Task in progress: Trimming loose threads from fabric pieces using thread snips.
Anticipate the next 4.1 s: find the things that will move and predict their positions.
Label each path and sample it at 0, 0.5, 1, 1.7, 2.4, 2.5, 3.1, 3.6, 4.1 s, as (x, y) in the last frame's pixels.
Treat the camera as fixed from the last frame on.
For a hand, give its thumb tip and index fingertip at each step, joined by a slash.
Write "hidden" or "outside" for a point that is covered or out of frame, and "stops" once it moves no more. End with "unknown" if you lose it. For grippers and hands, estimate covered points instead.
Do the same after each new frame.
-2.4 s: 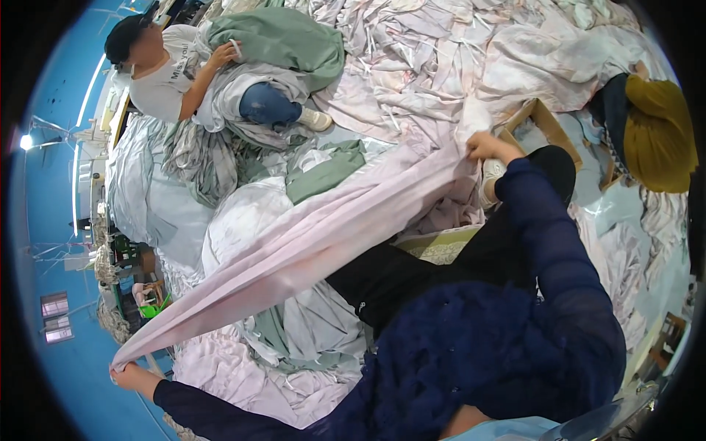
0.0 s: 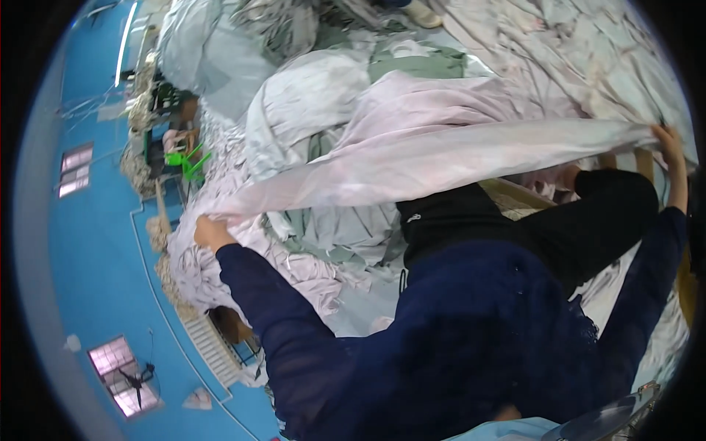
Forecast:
pale pink patterned fabric piece: (425, 149) (390, 142) (452, 130) (476, 109) (491, 127) (485, 124) (456, 126) stops
black thread snips: hidden hidden hidden (581, 121) (570, 139) (578, 137) (519, 157) stops
left hand: (220, 220)/(207, 218) (191, 211)/(194, 214) (302, 143)/(307, 132) (497, 166)/(496, 139) (480, 150)/(484, 149) (484, 161)/(487, 158) (416, 164)/(416, 147) (439, 160)/(439, 148) (444, 159)/(440, 154)
right hand: (655, 125)/(653, 127) (307, 13)/(392, 9) unknown

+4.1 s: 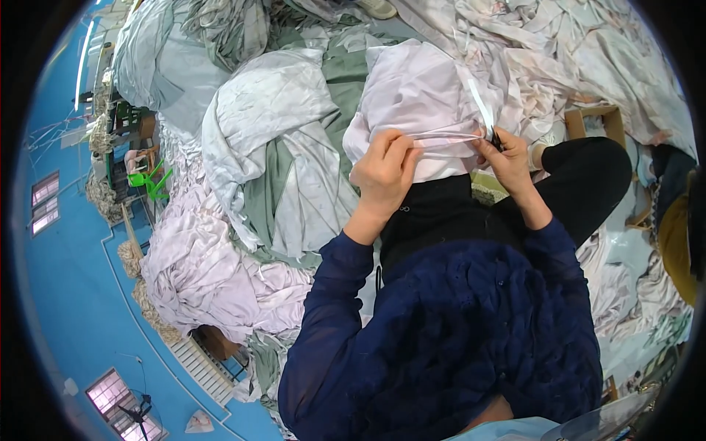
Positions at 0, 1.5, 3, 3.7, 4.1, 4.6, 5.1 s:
pale pink patterned fabric piece: (428, 114) (424, 120) (447, 112) (456, 110) (453, 114) stops
black thread snips: (496, 140) (504, 137) (547, 130) stops
left hand: (415, 152)/(410, 146) (238, 185)/(244, 187) (352, 156)/(359, 162) (328, 144)/(332, 142) (386, 128)/(384, 119) (357, 131)/(360, 132) (261, 84)/(265, 85)
right hand: (478, 141)/(474, 138) (484, 139)/(483, 140) (530, 125)/(532, 133) (535, 125)/(537, 134) (532, 123)/(534, 134) stops

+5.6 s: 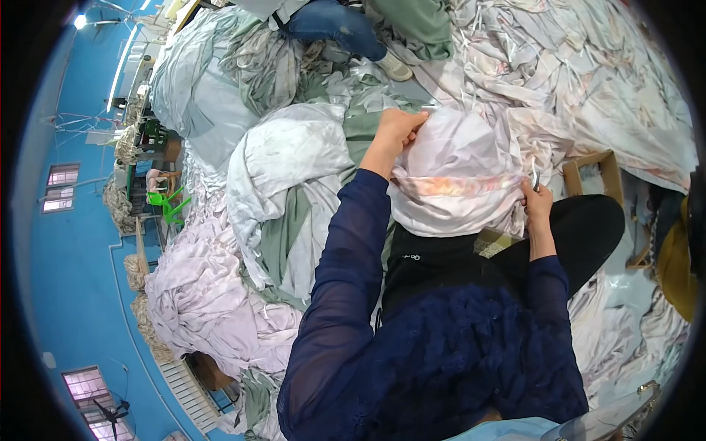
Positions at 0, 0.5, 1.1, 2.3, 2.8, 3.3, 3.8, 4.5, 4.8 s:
pale pink patterned fabric piece: (461, 174) (452, 175) (453, 173) (435, 178) stops
black thread snips: (536, 182) (533, 180) (538, 181) (437, 119) (443, 120) (459, 118) (465, 121) stops
left hand: (427, 115)/(419, 128) (363, 84)/(361, 89) (380, 89)/(380, 96) (407, 123)/(411, 129) (404, 124)/(403, 128) (266, 191)/(267, 196) (428, 122)/(425, 112) (396, 102)/(393, 110) (406, 106)/(406, 113)
right hand: (525, 178)/(524, 188) (521, 177)/(520, 185) (527, 178)/(531, 179) (430, 124)/(436, 120) (434, 121)/(443, 121) (447, 116)/(453, 120) (450, 118)/(456, 122) stops

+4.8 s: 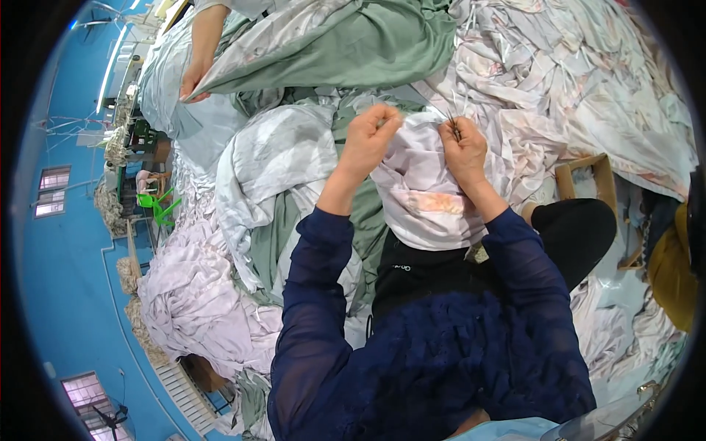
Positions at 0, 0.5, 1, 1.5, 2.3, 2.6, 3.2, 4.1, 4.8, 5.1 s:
pale pink patterned fabric piece: (428, 187) (430, 189) (430, 186) (432, 186) (431, 186) (432, 185) (444, 184) (362, 133) (458, 143) (545, 232)
black thread snips: (456, 130) (454, 129) (466, 133) (467, 133) (469, 132) (477, 130) (520, 164) hidden hidden hidden
left hand: (396, 116)/(396, 123) (403, 130)/(402, 127) (332, 154)/(331, 160) (385, 168)/(382, 169) (286, 175)/(290, 181) (224, 166)/(237, 174) unknown
right hand: (445, 126)/(450, 129) (443, 127)/(448, 130) (453, 127)/(456, 133) (454, 128)/(456, 134) (457, 128)/(459, 133) (461, 130)/(460, 124) (505, 160)/(502, 156) (487, 131)/(489, 114) (561, 129)/(556, 106) (569, 150)/(564, 122)

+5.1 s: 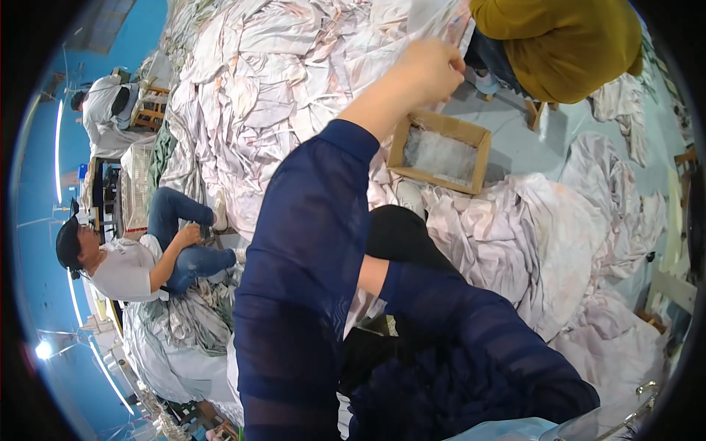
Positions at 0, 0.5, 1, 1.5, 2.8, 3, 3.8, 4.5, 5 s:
pale pink patterned fabric piece: (359, 311) (310, 321) (306, 331) (304, 335) (296, 340) (307, 330) (310, 329) (315, 326) (317, 322)
black thread snips: hidden (324, 238) (326, 294) (347, 285) (300, 315) (300, 319) (299, 317) (303, 298) hidden
left hand: (461, 84)/(455, 75) (217, 297)/(217, 284) (298, 358)/(285, 351) (265, 373)/(266, 374) (265, 367)/(268, 368) (267, 366)/(270, 366) (271, 362)/(274, 363) stops
right hand: (300, 248)/(279, 234) (319, 245)/(322, 239) (326, 310)/(324, 306) (351, 300)/(358, 295) (299, 319)/(289, 316) (301, 322)/(294, 320) (297, 324)/(295, 319) (301, 311)/(304, 308) (371, 156)/(369, 160)

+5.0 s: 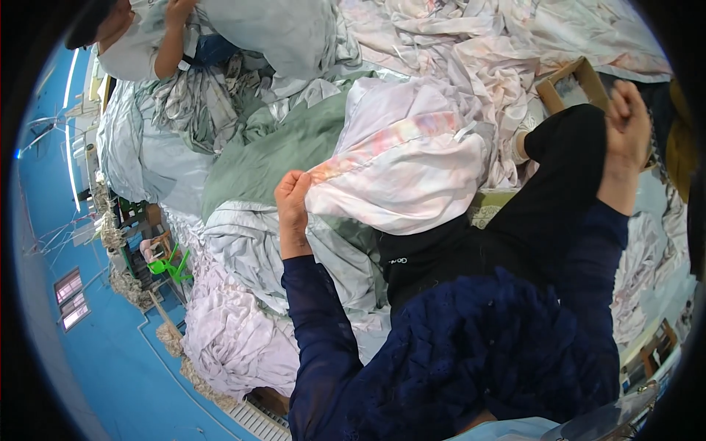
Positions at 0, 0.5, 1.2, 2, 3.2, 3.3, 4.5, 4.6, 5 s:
pale pink patterned fabric piece: (403, 157) (401, 158) (391, 166) (413, 164) (415, 161) (415, 160) (391, 153) stops
black thread snips: hidden hidden (480, 104) (532, 159) (585, 120) (583, 118) (404, 166) (407, 163) (425, 160)
left hand: (305, 175)/(308, 177) (286, 184)/(289, 184) (310, 205)/(306, 204) (324, 217)/(325, 218) (338, 196)/(335, 186) (337, 196)/(334, 186) (338, 181)/(336, 176) stops
right hand: (628, 84)/(622, 82) (595, 105)/(598, 77) (481, 108)/(472, 94) (529, 153)/(534, 151) (577, 115)/(580, 111) (573, 115)/(576, 110) (412, 170)/(404, 160) (414, 168)/(406, 157) (422, 165)/(418, 153)

